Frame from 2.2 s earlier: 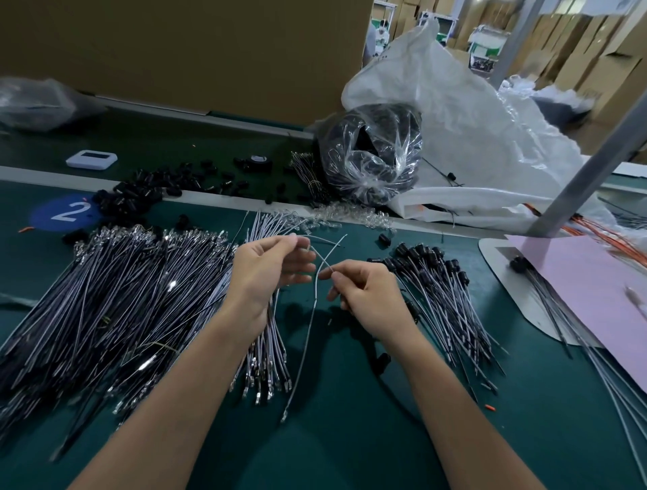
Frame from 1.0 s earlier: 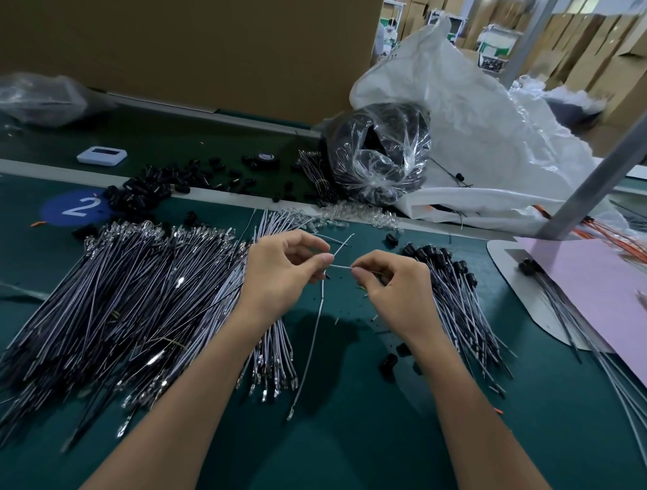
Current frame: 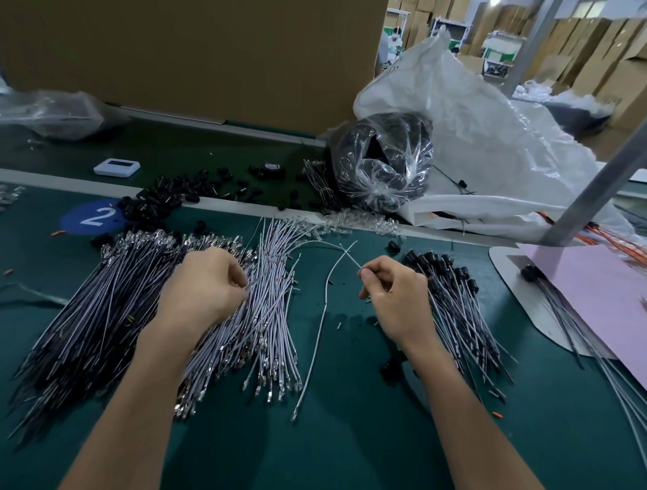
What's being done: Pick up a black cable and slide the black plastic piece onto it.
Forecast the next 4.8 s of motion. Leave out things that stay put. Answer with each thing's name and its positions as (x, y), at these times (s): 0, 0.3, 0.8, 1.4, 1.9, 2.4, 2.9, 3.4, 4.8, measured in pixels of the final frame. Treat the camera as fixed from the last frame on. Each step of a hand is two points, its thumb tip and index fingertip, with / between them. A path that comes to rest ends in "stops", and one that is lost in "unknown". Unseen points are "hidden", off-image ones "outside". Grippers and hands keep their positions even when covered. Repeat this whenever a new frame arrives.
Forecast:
light grey cable with metal terminal: (357, 264) (371, 288) (365, 298) (381, 246) (359, 256) (360, 258) (360, 259) (359, 262) (360, 256)
black cable with metal terminal: hidden (317, 222) (352, 252) (371, 254) (361, 259) (361, 261) (360, 261) (359, 264) (355, 261)
left hand: (244, 292)/(249, 287) (320, 242)/(320, 239) (354, 262)/(359, 260) (355, 254)/(362, 238) (342, 243)/(346, 236) (348, 240)/(354, 236) (335, 246)/(343, 246) (333, 248)/(344, 248) (316, 256)/(320, 241)
right hand: (363, 270)/(359, 278) (368, 257)/(359, 263) (354, 260)/(351, 253) (386, 246)/(382, 250) (367, 260)/(361, 261) stops

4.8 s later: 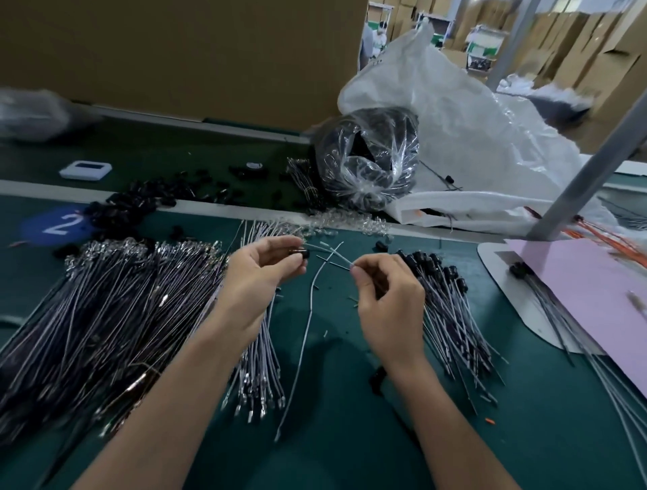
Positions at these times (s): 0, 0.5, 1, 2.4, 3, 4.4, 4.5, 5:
light grey cable with metal terminal: (346, 261) (345, 268) (341, 269) (338, 264) (342, 266) (342, 270) (344, 271) (326, 261)
black cable with metal terminal: (340, 266) (343, 275) (339, 274) (338, 268) (342, 269) (342, 273) (344, 275) (326, 265)
black plastic socket piece: (300, 254) (329, 273) (329, 266) (317, 253) (327, 259) (331, 266) (336, 270) (340, 272)
left hand: (299, 262)/(303, 246) (331, 280)/(333, 264) (319, 262)/(320, 256) (307, 257)/(304, 238) (319, 262)/(316, 242) (324, 267)/(316, 244) (329, 270)/(322, 247) (332, 268)/(336, 260)
right hand: (355, 267)/(351, 267) (352, 273)/(350, 273) (346, 271)/(344, 270) (351, 266)/(346, 273) (351, 262)/(349, 270) (350, 270)/(347, 265) (351, 270)/(348, 268) (338, 275)/(343, 263)

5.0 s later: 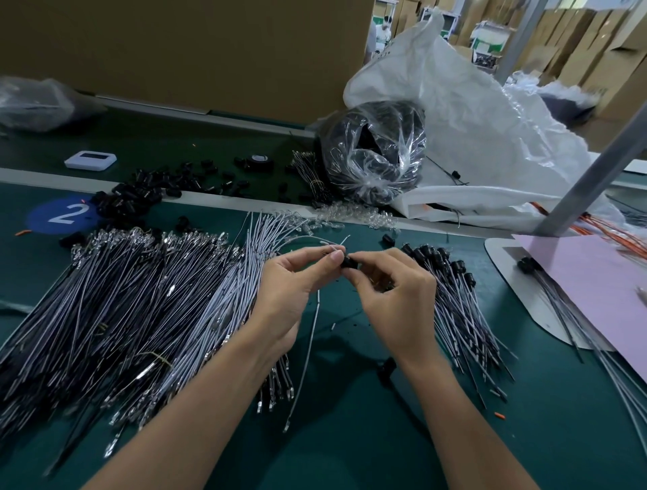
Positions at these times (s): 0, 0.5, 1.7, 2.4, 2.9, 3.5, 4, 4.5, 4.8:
light grey cable with metal terminal: (334, 252) (316, 242) (338, 324) (340, 320) (335, 319) (330, 319) (332, 313) (330, 324) (330, 319)
black cable with metal terminal: (335, 256) (316, 246) (342, 329) (340, 316) (345, 320) (345, 317) (350, 317) (352, 321) (336, 271)
black plastic socket piece: (349, 263) (359, 259) (332, 249) (331, 255) (325, 251) (322, 252) (333, 248) (335, 235) (335, 233)
left hand: (341, 258)/(345, 251) (271, 227)/(272, 225) (332, 249)/(337, 238) (332, 245)/(333, 239) (325, 243)/(325, 233) (321, 242)/(323, 235) (334, 246)/(332, 229) (343, 254)/(343, 233) (344, 252)/(342, 228)
right hand: (347, 267)/(352, 254) (356, 264)/(363, 260) (326, 278)/(323, 284) (330, 274)/(329, 283) (331, 271)/(324, 281) (328, 277)/(323, 285) (329, 269)/(327, 280) (329, 272)/(328, 277) (327, 273)/(327, 284)

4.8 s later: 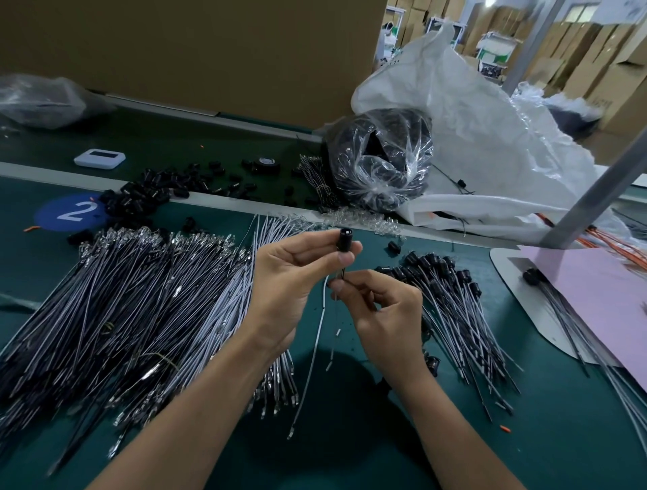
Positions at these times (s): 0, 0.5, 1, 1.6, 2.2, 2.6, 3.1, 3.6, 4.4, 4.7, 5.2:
light grey cable with metal terminal: (337, 325) hidden hidden (320, 319) (306, 313) (299, 328) hidden hidden hidden (310, 337) (349, 304)
black cable with metal terminal: (344, 277) hidden hidden (342, 323) (304, 313) (297, 328) hidden hidden hidden (309, 337) (349, 306)
black plastic socket piece: (345, 239) (347, 248) (346, 244) (314, 240) (339, 257) (343, 262) (346, 271) (349, 276) (360, 290) (358, 278) (400, 238)
small clear plastic piece: hidden hidden hidden hidden hidden (356, 242) (354, 267) (358, 271) hidden hidden hidden
left hand: (353, 258)/(352, 235) (360, 266)/(361, 256) (364, 261)/(367, 248) (330, 249)/(337, 252) (338, 265)/(341, 262) (344, 269)/(344, 264) (350, 279)/(354, 270) (350, 285)/(358, 270) (355, 298)/(365, 288) (358, 288)/(365, 279) (365, 287)/(375, 259)
right hand: (335, 279)/(334, 290) (338, 279)/(336, 290) (326, 283)/(337, 301) (329, 278)/(328, 305) (346, 230)/(346, 227) (359, 245)/(356, 239) (356, 270)/(354, 270) (356, 276)/(359, 272) (368, 292)/(360, 282) (360, 280)/(356, 268) (396, 243)/(382, 230)

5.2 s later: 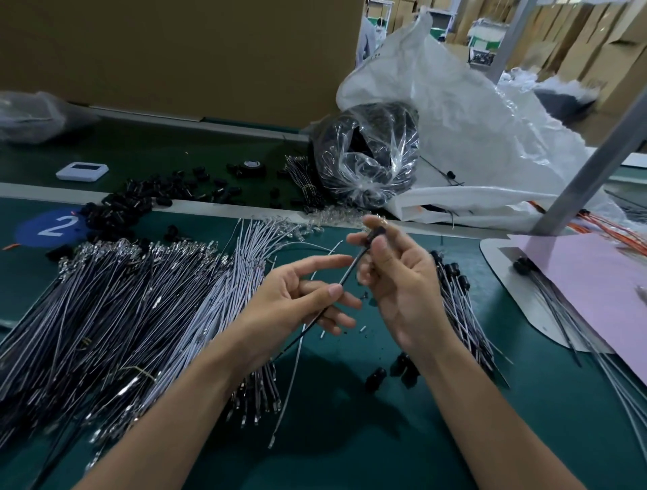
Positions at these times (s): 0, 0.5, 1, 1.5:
light grey cable with metal terminal: (326, 306) (395, 289) (463, 329) hidden
black cable with metal terminal: (326, 308) (397, 289) (466, 329) hidden
black plastic socket piece: (375, 236) (417, 203) (431, 271) hidden
left hand: (341, 289)/(352, 259) (344, 286)/(355, 266) (322, 265)/(326, 251) (303, 268)/(302, 240)
right hand: (369, 242)/(358, 229) (407, 223)/(390, 223) (441, 276)/(444, 275) (441, 307)/(438, 293)

